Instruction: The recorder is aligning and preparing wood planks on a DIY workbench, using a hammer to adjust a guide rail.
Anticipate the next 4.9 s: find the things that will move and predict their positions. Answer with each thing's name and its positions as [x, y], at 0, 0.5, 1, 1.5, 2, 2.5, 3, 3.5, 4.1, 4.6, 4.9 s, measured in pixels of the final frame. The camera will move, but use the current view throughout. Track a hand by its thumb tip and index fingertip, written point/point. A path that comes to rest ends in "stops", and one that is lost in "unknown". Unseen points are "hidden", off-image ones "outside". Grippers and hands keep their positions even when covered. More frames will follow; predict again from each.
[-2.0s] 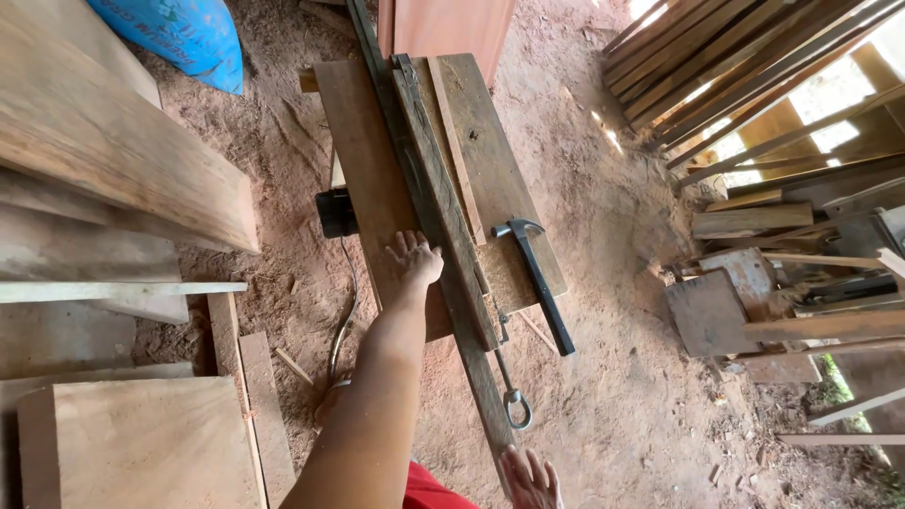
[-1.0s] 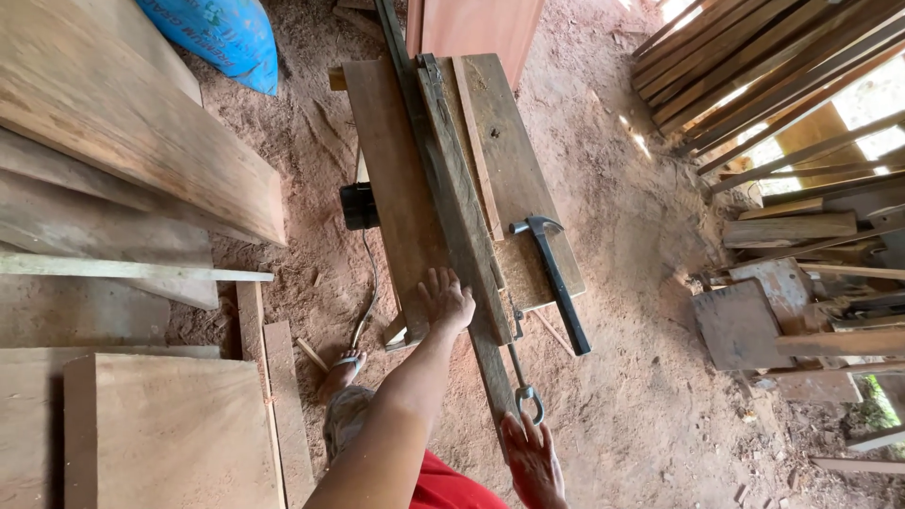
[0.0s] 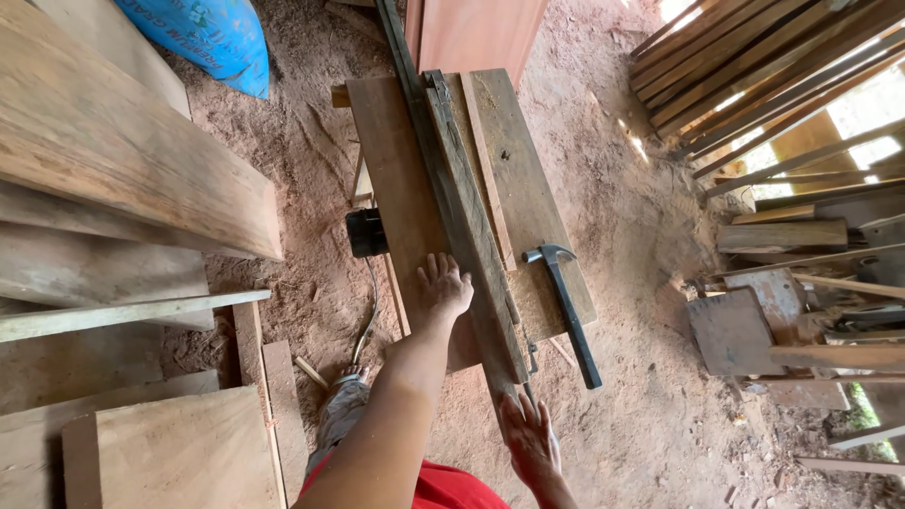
long dark wooden plank: [436, 184] [435, 172] [425, 151] [421, 138] [425, 139] [425, 141] [422, 144] [419, 141] [405, 110] [408, 118] [408, 125]
left hand: [468, 271]/[448, 253] [474, 295]/[455, 277] [479, 327]/[463, 311] [474, 313]/[458, 293] [472, 304]/[457, 287] [471, 299]/[455, 282] [476, 335]/[462, 315] [462, 321]/[454, 302] [403, 194]/[414, 176] [416, 199]/[428, 188] [415, 199]/[428, 189]
right hand: [517, 443]/[505, 401] [517, 429]/[503, 390] [511, 424]/[497, 382] [505, 403]/[492, 363] [503, 391]/[489, 355] [500, 385]/[487, 351] [497, 377]/[483, 343] [491, 362]/[479, 330] [478, 351]/[468, 318] [481, 347]/[466, 321] [511, 285]/[519, 273]

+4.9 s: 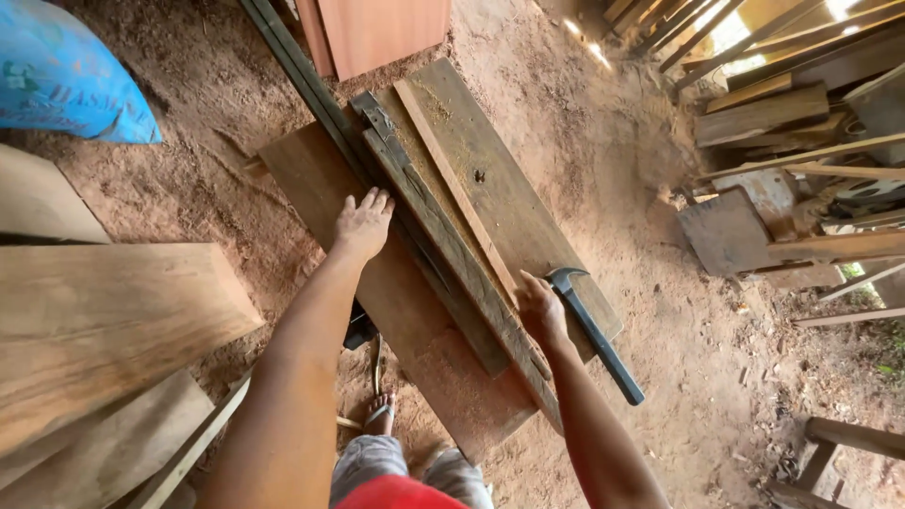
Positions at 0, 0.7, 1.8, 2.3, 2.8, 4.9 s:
long dark wooden plank: [339, 127] [334, 122] [413, 241] [405, 229] [405, 229] [399, 172]
short reddish push stick: [461, 195] [462, 195] [587, 488] [582, 476] [577, 464] hidden
left hand: [379, 216]/[389, 196] [365, 217]/[380, 195] [365, 225]/[382, 188] [357, 220]/[377, 188] [358, 213]/[377, 181] outside
right hand: [518, 289]/[522, 271] [518, 284]/[516, 279] outside unknown

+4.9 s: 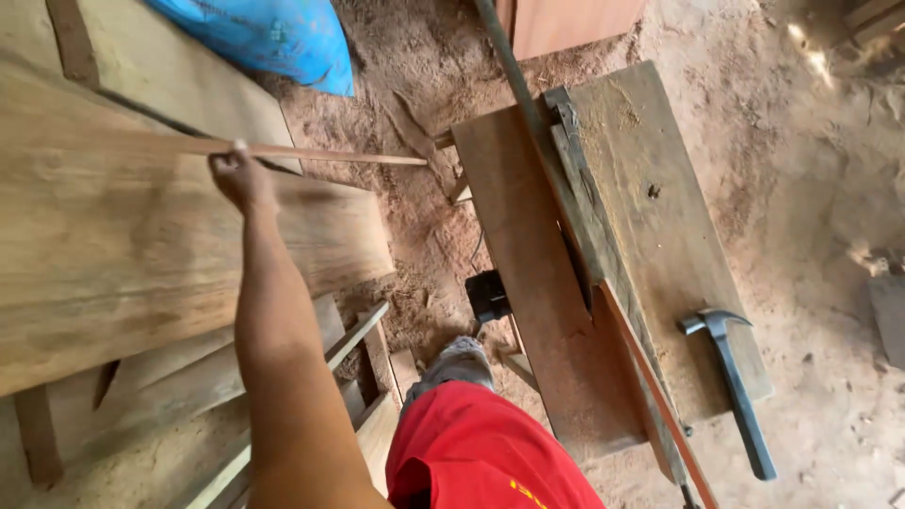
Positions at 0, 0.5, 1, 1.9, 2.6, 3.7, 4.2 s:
long dark wooden plank: [542, 137] [517, 137] [513, 116] hidden [312, 346] [593, 382] [604, 364]
short reddish push stick: hidden [667, 423] [671, 385] [679, 294] stops
long thin reddish wood strip: [240, 148] [404, 274] [404, 274] [404, 274] [404, 274] [404, 274] [326, 339]
left hand: [233, 143]/[220, 144] [531, 178]/[531, 173] [559, 116]/[560, 129] unknown

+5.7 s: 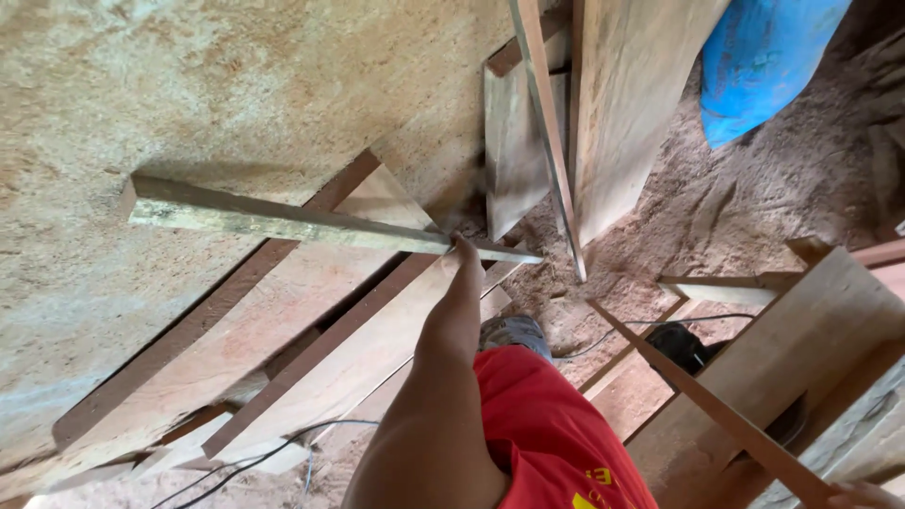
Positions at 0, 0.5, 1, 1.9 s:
pale greenish wooden batten: [318, 226] [379, 95] [433, 126] [369, 134]
left hand: [455, 223]/[451, 232] [484, 225]/[478, 213] [477, 213]/[469, 203] [434, 227]/[445, 204]

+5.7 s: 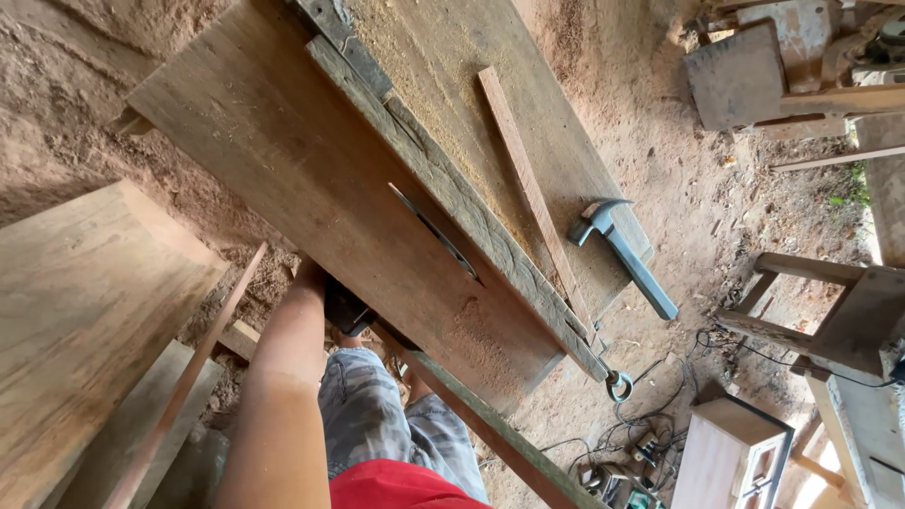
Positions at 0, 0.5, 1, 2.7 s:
long dark wooden plank: hidden hidden [558, 497] [421, 287]
left hand: [359, 237]/[353, 227] [341, 226]/[338, 222] [268, 335]/[262, 338] [345, 395]/[323, 400]

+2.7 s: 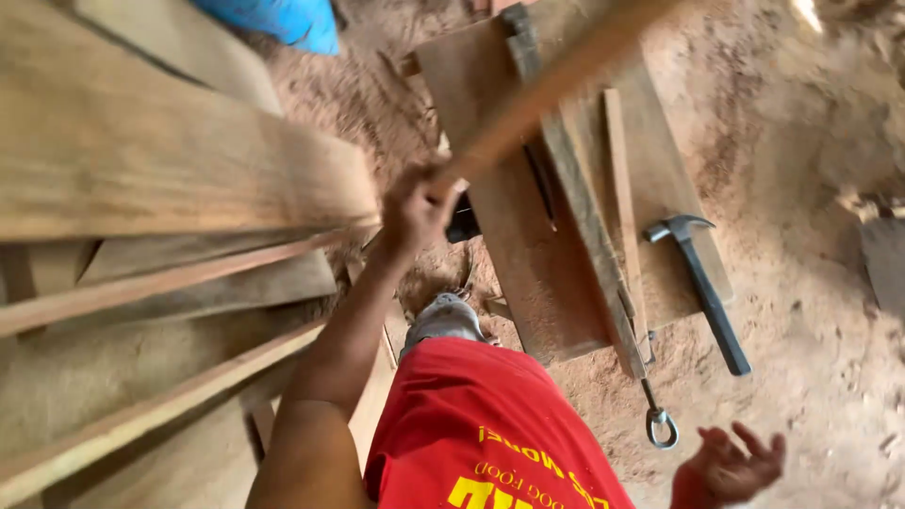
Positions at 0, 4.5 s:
long dark wooden plank: [509, 127] [328, 134]
left hand: [455, 186]/[447, 173] [389, 217]/[365, 215]

